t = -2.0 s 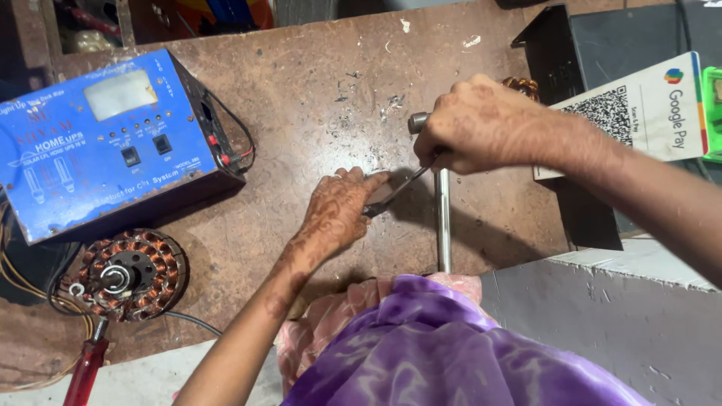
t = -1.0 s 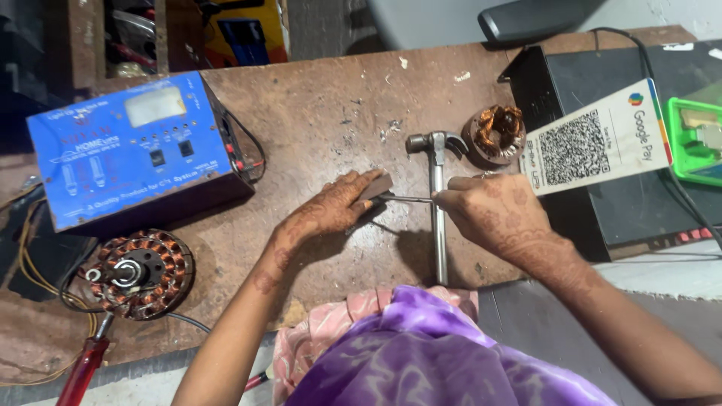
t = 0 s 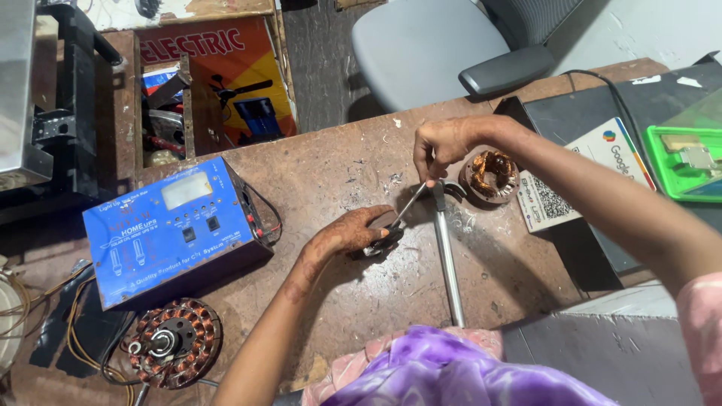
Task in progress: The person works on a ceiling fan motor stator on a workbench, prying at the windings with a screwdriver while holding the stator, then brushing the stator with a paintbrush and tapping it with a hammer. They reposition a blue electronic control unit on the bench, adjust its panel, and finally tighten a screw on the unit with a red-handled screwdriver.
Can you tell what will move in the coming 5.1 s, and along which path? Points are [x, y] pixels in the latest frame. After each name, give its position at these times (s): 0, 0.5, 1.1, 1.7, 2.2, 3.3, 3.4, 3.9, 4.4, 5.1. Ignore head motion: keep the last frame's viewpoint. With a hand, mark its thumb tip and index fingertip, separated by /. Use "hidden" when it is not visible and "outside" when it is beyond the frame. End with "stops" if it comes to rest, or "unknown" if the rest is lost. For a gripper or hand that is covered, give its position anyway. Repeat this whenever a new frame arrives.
fan stator with black windings and white slot insulation: [381, 233] [378, 242] [381, 231] [377, 245] [403, 240] [366, 235] [367, 234] [362, 230] [370, 237] [381, 234]
green-handled screwdriver: [422, 189] [432, 236] [407, 182] [425, 210] [452, 232] [409, 178] [405, 175] [391, 169] [408, 171] [422, 201]
left hand: [391, 234]/[398, 220] [393, 242]/[392, 237] [381, 242]/[383, 211] [384, 260]/[383, 225] [417, 229]/[407, 216] [351, 212]/[350, 233] [348, 215]/[355, 225] [341, 215]/[352, 224] [356, 217]/[362, 229] [371, 203]/[360, 229]
right hand: [430, 189]/[427, 186] [432, 239]/[433, 232] [409, 139]/[413, 160] [451, 161]/[454, 169] [461, 216]/[474, 203] [431, 118]/[429, 132] [424, 116]/[424, 129] [403, 113]/[407, 121] [425, 118]/[425, 132] [451, 153]/[454, 165]

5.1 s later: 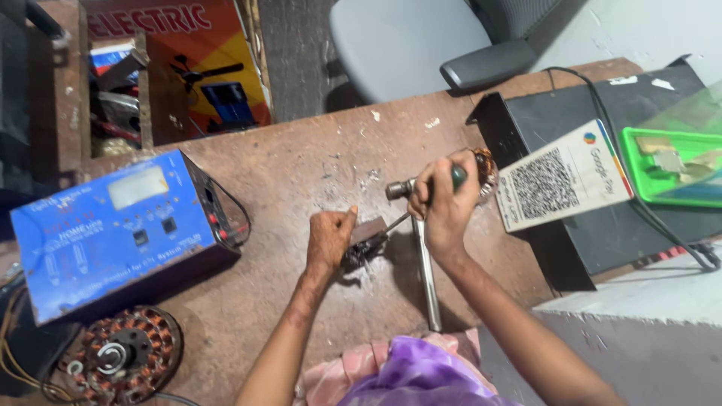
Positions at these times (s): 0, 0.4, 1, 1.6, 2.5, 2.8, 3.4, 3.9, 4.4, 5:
fan stator with black windings and white slot insulation: [364, 241] [366, 251] [359, 237] [363, 243] [362, 228] [353, 229] [351, 231] [352, 230] [346, 233] [348, 225]
green-handled screwdriver: [410, 213] [425, 246] [398, 187] [422, 175] [406, 297] [412, 271] [416, 228] [407, 209] [395, 185] [393, 161]
left hand: [354, 208]/[343, 236] [364, 225]/[362, 237] [348, 210]/[342, 232] [366, 199]/[362, 212] [348, 201]/[347, 214] [338, 197]/[332, 218] [343, 202]/[333, 224] [343, 199]/[334, 219] [338, 201]/[331, 220] [340, 193]/[327, 212]
right hand: [440, 165]/[443, 176] [468, 209]/[457, 218] [419, 123]/[417, 137] [433, 144]/[433, 157] [417, 318]/[417, 312] [437, 289]/[428, 291] [443, 214]/[437, 226] [394, 203]/[397, 203] [433, 115]/[423, 126] [410, 96]/[413, 117]

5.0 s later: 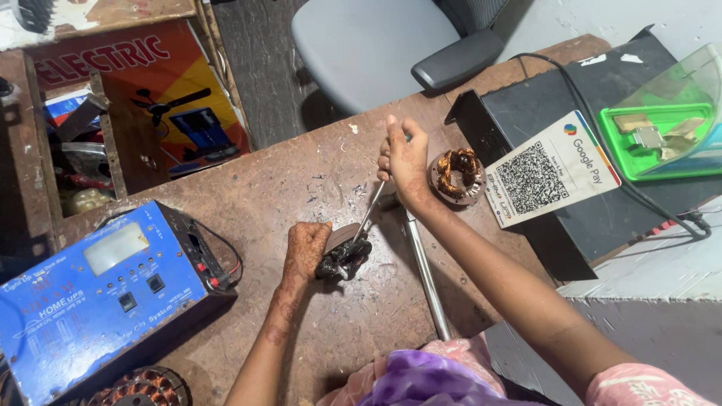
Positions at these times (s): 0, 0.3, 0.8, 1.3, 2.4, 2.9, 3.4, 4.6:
fan stator with black windings and white slot insulation: [344, 253] [349, 248] [353, 253] [360, 260] [351, 262] [360, 263] [368, 280] [372, 289]
green-handled screwdriver: [381, 186] [382, 182] [417, 214] [404, 224] [420, 246] [404, 251] [424, 289] [447, 330]
left hand: [331, 222]/[320, 243] [333, 220]/[329, 243] [333, 227]/[332, 244] [351, 230]/[344, 249] [339, 226]/[349, 250] [346, 240]/[347, 242] [364, 264]/[363, 267] [388, 328]/[397, 264]
right hand: [389, 117]/[396, 139] [386, 120]/[383, 134] [436, 178]/[440, 190] [403, 184]/[423, 203] [423, 249]/[436, 230] [413, 249]/[407, 248] [444, 299]/[430, 288] [455, 336]/[432, 315]

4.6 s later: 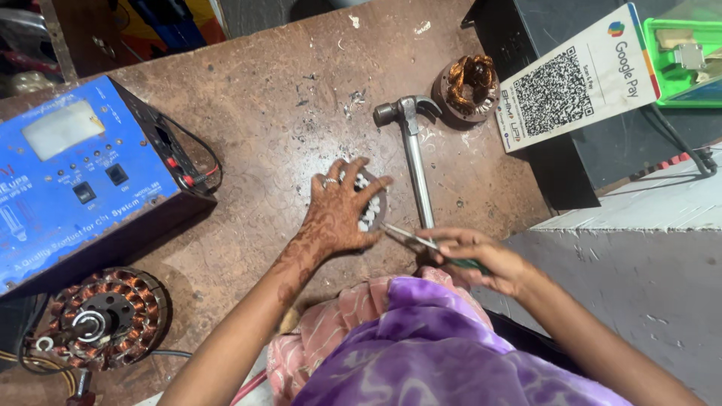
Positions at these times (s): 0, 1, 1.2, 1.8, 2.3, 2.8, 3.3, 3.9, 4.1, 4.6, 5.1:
fan stator with black windings and white slot insulation: [361, 203] [333, 170] [327, 160] [321, 164] [321, 164] [324, 167] [328, 159] [323, 160] [321, 157] [319, 156] [325, 173]
green-handled screwdriver: [434, 247] [403, 183] [392, 165] [388, 169] [387, 175] [369, 185] [352, 205] [354, 198] [354, 190] [349, 197] [364, 253]
left hand: [374, 242]/[389, 178] [355, 193]/[346, 133] [353, 184]/[336, 123] [347, 191]/[335, 124] [347, 186]/[334, 129] [347, 195]/[338, 150] [343, 193]/[342, 130] [340, 194]/[323, 162] [343, 194]/[323, 164] [337, 189]/[318, 163] [348, 208]/[333, 179]
right hand: [443, 252]/[420, 233] [406, 191]/[405, 191] [401, 174]/[397, 164] [423, 115]/[375, 170] [415, 137]/[427, 192] [397, 169]/[414, 214] [345, 221]/[361, 245] [350, 205]/[372, 240] [356, 194]/[374, 231] [331, 217]/[341, 240] [367, 239]/[382, 265]

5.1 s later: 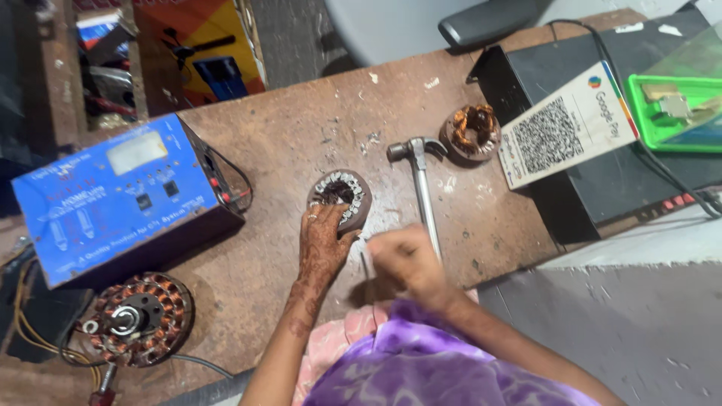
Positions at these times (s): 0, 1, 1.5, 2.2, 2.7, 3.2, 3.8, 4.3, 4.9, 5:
fan stator with black windings and white slot insulation: [340, 200] [345, 212] [346, 212] [355, 219] [346, 215] [345, 215] [340, 214] [356, 220] [352, 226] [352, 226]
green-handled screwdriver: [367, 262] [405, 228] [395, 219] [367, 210] [394, 233] [372, 226] [371, 188] [372, 119] [356, 166] [356, 160]
left hand: [359, 232]/[346, 205] [353, 229]/[329, 187] [362, 228]/[347, 187] [374, 243]/[368, 209] [372, 245]/[384, 224] [372, 236]/[388, 218] [372, 233]/[374, 225] [358, 193]/[364, 178] [245, 117]/[248, 109] [182, 54]/[183, 41]
right hand: [369, 247]/[383, 275] [472, 164]/[461, 206] [472, 149]/[456, 196] [374, 180]/[384, 205] [425, 219]/[390, 225] [416, 218]/[432, 200] [356, 210]/[355, 171] [375, 158]/[390, 118] [353, 177]/[362, 173] [354, 175]/[362, 174]

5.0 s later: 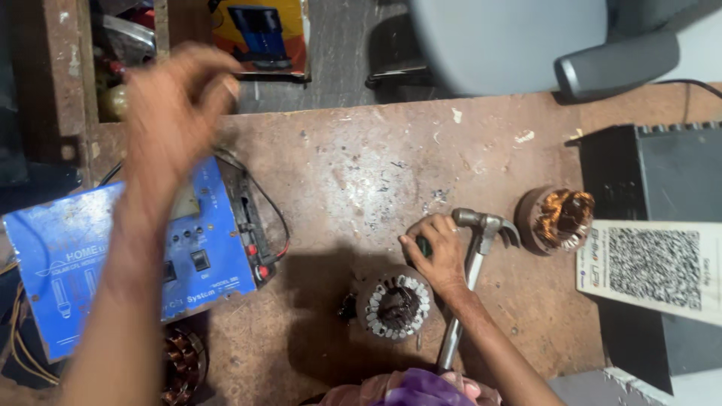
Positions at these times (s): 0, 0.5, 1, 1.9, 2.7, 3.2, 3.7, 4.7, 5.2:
fan stator with black windings and white slot insulation: [394, 304] [394, 304] [394, 304] [394, 304] [394, 304] [394, 304] [394, 304] [391, 295] [387, 257]
green-handled screwdriver: [423, 265] [415, 228] [411, 224] [417, 242] outside stops
red-handled paintbrush: hidden hidden hidden outside [379, 283] [380, 318] [397, 349] [500, 306] [469, 300]
left hand: [229, 89]/[233, 70] [161, 79]/[171, 58] [145, 100]/[147, 100] [135, 0]/outside [336, 298]/[325, 283] [395, 324]/[403, 327] [407, 405]/[386, 395] [419, 374]/[433, 318] [411, 313]/[393, 256]
right hand: [403, 238]/[412, 237] [407, 234]/[414, 236] [407, 236]/[412, 236] [401, 236]/[410, 238] [451, 285]/[453, 252] [476, 326]/[481, 306] [415, 337]/[443, 290] [497, 331]/[499, 287] [465, 340]/[479, 291]

